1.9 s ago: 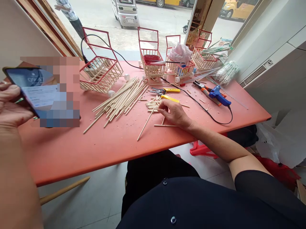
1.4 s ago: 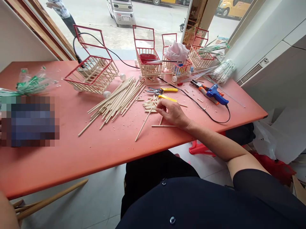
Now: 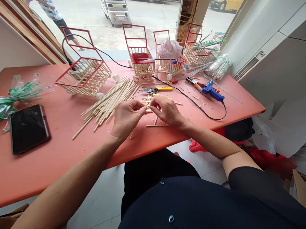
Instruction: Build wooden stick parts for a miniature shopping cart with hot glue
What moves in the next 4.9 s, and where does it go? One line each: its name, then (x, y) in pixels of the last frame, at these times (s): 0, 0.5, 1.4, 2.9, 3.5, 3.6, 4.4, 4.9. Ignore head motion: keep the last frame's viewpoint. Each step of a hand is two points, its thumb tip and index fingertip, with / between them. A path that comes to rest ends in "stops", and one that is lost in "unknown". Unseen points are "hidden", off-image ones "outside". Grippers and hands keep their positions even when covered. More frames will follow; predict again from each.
left hand: (147, 107)/(147, 110) (146, 108)/(147, 111) (147, 109)/(148, 112) (149, 110)/(148, 112) (148, 105)/(146, 112) (149, 105)/(147, 112) (150, 107)/(150, 103) (146, 107)/(151, 106)
right hand: (150, 107)/(153, 109) (149, 106)/(149, 108) (148, 106)/(146, 110) (151, 106)/(154, 111) stops

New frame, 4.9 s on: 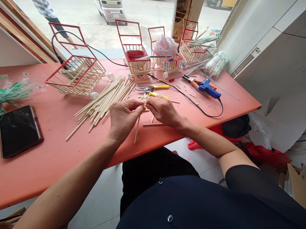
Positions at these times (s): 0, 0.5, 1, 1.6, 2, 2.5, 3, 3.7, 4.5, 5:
glued wooden stick piece: (138, 125) (142, 123) (138, 120) (135, 119) stops
left hand: (142, 105)/(147, 105) (144, 104)/(147, 102) (145, 100)/(143, 105) (142, 98)/(141, 104) (141, 98)/(138, 105) (139, 98)/(137, 105) (139, 96)/(138, 103) (140, 97)/(138, 104) (139, 93)/(137, 104) (141, 95)/(137, 107)
right hand: (146, 104)/(149, 109) (146, 102)/(148, 108) (144, 98)/(146, 104) (142, 97)/(145, 105) (140, 98)/(143, 106) (139, 100)/(141, 104) (142, 102)/(145, 107) (142, 102)/(143, 108) (144, 101)/(147, 107) (144, 101)/(146, 107)

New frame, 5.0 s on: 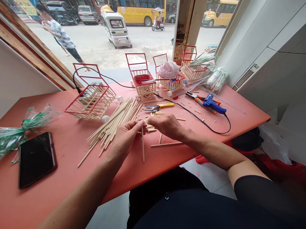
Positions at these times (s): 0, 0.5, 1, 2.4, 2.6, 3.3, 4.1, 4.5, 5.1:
left hand: (149, 119)/(145, 129) (148, 122)/(145, 131) (149, 122)/(146, 131) (144, 124)/(148, 122) stops

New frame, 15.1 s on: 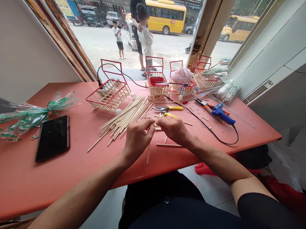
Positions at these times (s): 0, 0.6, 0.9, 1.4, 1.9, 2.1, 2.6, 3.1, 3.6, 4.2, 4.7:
glued wooden stick piece: (149, 144) (149, 145) (149, 144) (148, 142) (149, 138) stops
left hand: (151, 123)/(157, 122) (151, 123)/(157, 122) (152, 123)/(157, 121) (151, 122)/(157, 121) (154, 119)/(155, 116) (158, 118)/(155, 124) (155, 119)/(153, 126) (154, 120)/(152, 127) (156, 116)/(153, 126) (153, 120)/(153, 129) (153, 119)/(153, 129)

